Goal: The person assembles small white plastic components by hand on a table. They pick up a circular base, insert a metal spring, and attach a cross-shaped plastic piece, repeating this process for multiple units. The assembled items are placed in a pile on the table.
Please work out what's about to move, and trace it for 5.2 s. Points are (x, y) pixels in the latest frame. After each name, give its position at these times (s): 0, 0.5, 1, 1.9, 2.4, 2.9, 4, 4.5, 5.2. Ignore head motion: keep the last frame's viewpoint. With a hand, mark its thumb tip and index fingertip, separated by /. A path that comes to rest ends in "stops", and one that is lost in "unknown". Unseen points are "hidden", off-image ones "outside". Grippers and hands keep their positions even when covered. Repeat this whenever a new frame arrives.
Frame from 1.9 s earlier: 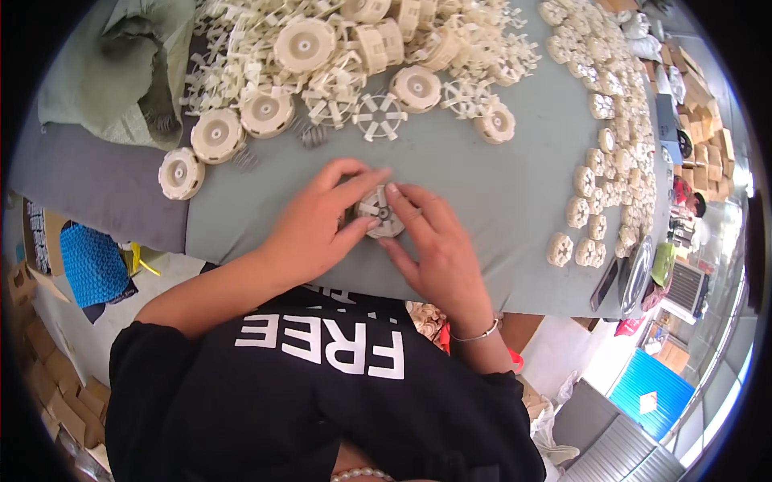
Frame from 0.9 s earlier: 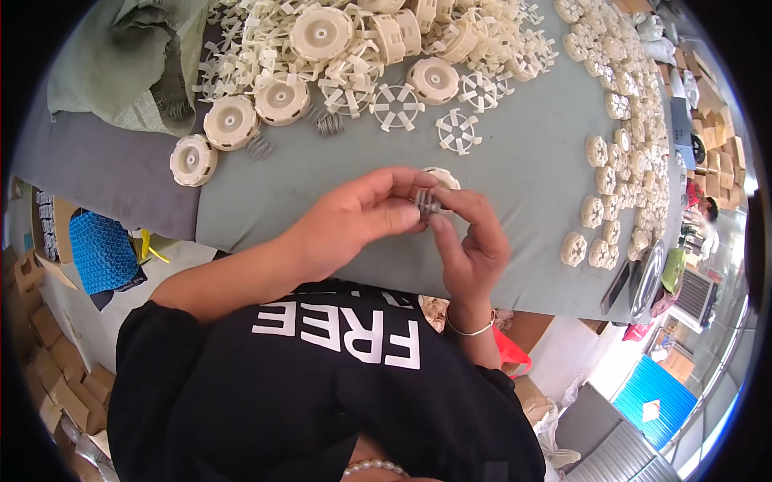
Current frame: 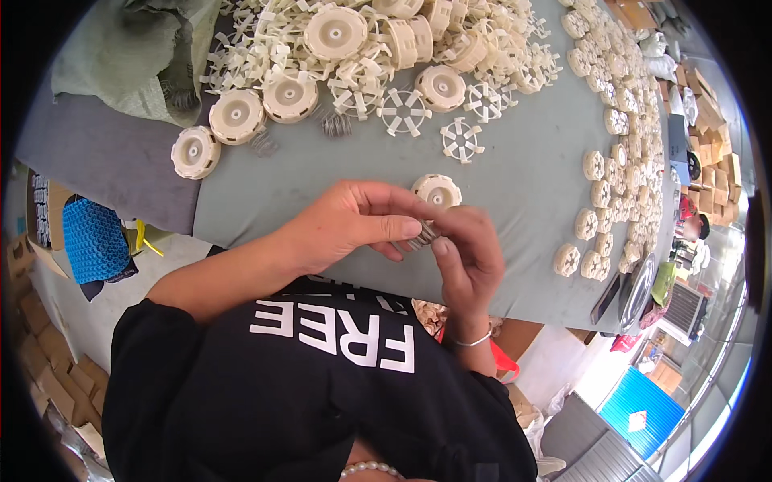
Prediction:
round white plastic base: (435, 196) (435, 196) (435, 196) (435, 196) (435, 196) (445, 202) (417, 219) (415, 218) hidden
round white plastic base: (440, 88) (440, 88) (440, 88) (440, 88) (440, 88) (440, 88) (440, 88) (440, 88) (440, 164)
white spoked plastic piece: (461, 140) (461, 140) (461, 140) (461, 140) (461, 140) (461, 140) (489, 217) (416, 216) hidden
small bunch of metal springs: (419, 237) (434, 237) (441, 240) (440, 223) (439, 214) (438, 206) hidden hidden (375, 190)
left hand: (414, 223)/(428, 211) (421, 237)/(426, 232) (428, 233)/(421, 258) (430, 236)/(424, 256) (412, 239)/(410, 258) (441, 232)/(450, 182) (410, 239)/(426, 208) (403, 229)/(417, 186) (376, 191)/(404, 175)
right hand: (425, 243)/(435, 227) (433, 244)/(443, 244) (448, 242)/(446, 245) (446, 234)/(449, 218) (470, 228)/(491, 216) (454, 206)/(463, 190) (481, 236)/(499, 193) (418, 248)/(424, 198) (443, 197)/(446, 171)

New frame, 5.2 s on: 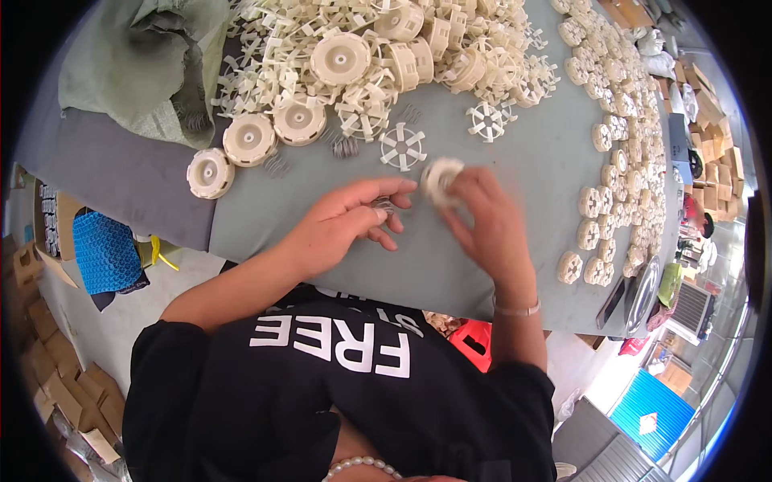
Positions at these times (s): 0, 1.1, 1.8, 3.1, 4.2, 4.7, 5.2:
round white plastic base: (443, 182) (435, 228) (422, 241) hidden hidden hidden hidden
round white plastic base: hidden hidden (463, 97) (493, 177) (433, 244) stops
white spoked plastic piece: (487, 119) (478, 120) (466, 235) hidden hidden hidden hidden
white spoked plastic piece: hidden hidden hidden hidden (492, 163) (506, 222) (504, 235)
left hand: (383, 208)/(409, 192) (422, 251)/(447, 203) (412, 271)/(442, 209) (407, 137)/(429, 112) (421, 266)/(451, 226) (425, 261)/(444, 234) (417, 277)/(443, 222)
right hand: (447, 211)/(449, 187) (480, 130)/(494, 115) (463, 259)/(481, 214) (502, 185)/(506, 164) (493, 186)/(499, 176) (536, 230)/(523, 224) (496, 253)/(519, 221)

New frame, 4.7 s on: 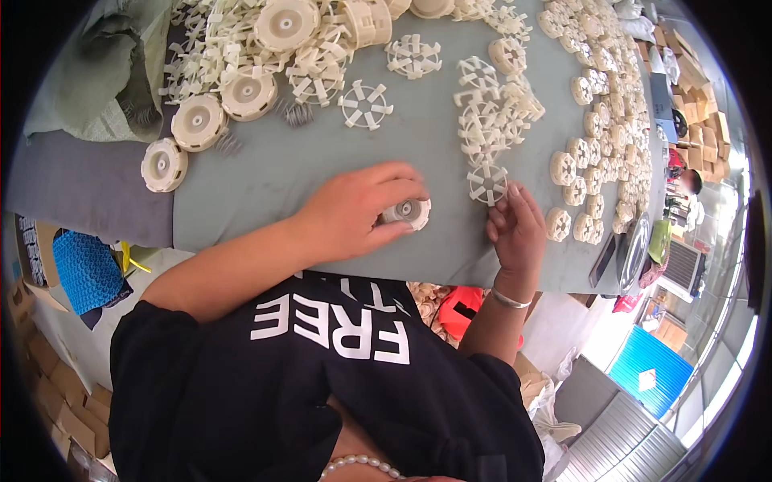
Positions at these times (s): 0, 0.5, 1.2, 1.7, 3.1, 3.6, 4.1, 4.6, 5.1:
round white plastic base: (164, 165) (164, 165) (164, 165) (167, 164) (258, 148) (251, 141) stops
white spoked plastic piece: (487, 183) (485, 196) (404, 210) hidden hidden hidden hidden hidden hidden
tangled metal springs: (297, 112) (297, 112) (297, 112) (297, 112) (448, 201) (382, 215) (377, 216) (354, 176) (358, 171)
left hand: (402, 230)/(420, 199) (395, 248)/(417, 186) (394, 219)/(413, 174) (181, 172)/(160, 129) (286, 167)/(285, 100) (363, 235)/(375, 198) (357, 212)/(365, 204) (338, 185)/(345, 154) (342, 187)/(337, 143)
right hand: (520, 190)/(505, 184) (478, 216)/(501, 181) (420, 241)/(415, 192) (461, 197)/(475, 164) (433, 213)/(449, 189) (390, 241)/(412, 212) (387, 227)/(393, 206) (366, 222)/(377, 180) (369, 209)/(368, 170)

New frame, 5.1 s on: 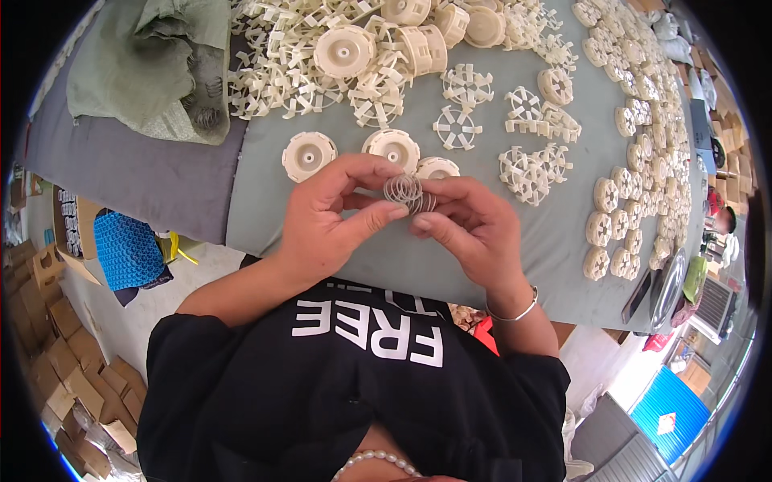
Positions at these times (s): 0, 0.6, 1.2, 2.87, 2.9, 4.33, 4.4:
round white plastic base: (391, 154) (391, 154) (391, 154) (391, 154) (391, 154) (391, 154) (425, 245)
round white plastic base: (437, 177) (437, 177) (457, 168) (465, 160) stops
tangled metal springs: (409, 194) (396, 216) hidden (396, 214) (392, 205) (373, 226) (375, 233)
left hand: (394, 208)/(391, 166) (384, 196)/(386, 173) (374, 168)/(378, 129) (405, 229)/(425, 186) (403, 213)/(421, 175) (398, 249)/(414, 228) (403, 255)/(423, 227)
right hand: (417, 231)/(419, 194) (407, 263)/(404, 261) (450, 195)/(459, 164) (489, 217)/(506, 207) (498, 220)/(514, 211) (525, 183)/(544, 154) (524, 190)/(547, 157)

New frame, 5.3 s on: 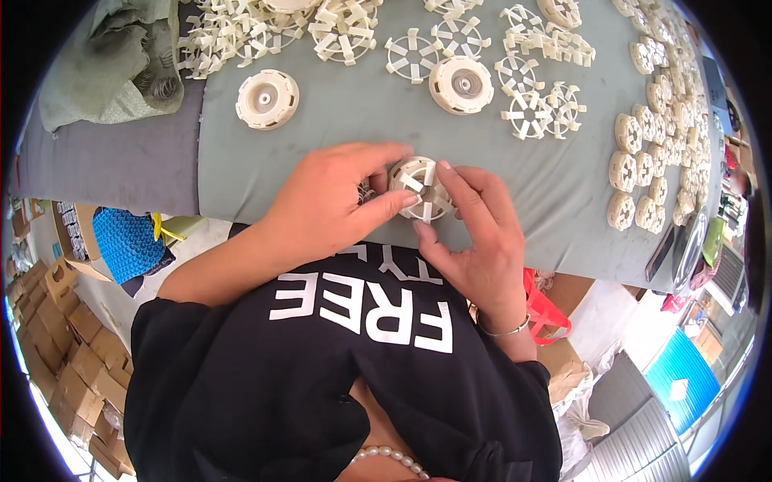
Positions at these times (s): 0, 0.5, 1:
round white plastic base: (421, 189) (607, 192) (609, 203)
round white plastic base: (461, 84) (461, 84) (428, 164)
white spoked plastic piece: (421, 189) (608, 192) (607, 203)
white spoked plastic piece: (527, 114) (527, 114) (506, 164)
white spoked plastic piece: (413, 55) (413, 55) (405, 110)
left hand: (400, 198)/(411, 155) (423, 151)/(446, 92) (419, 205)/(449, 143)
right hand: (427, 225)/(442, 165) (576, 204)/(606, 174) (496, 192)/(518, 138)

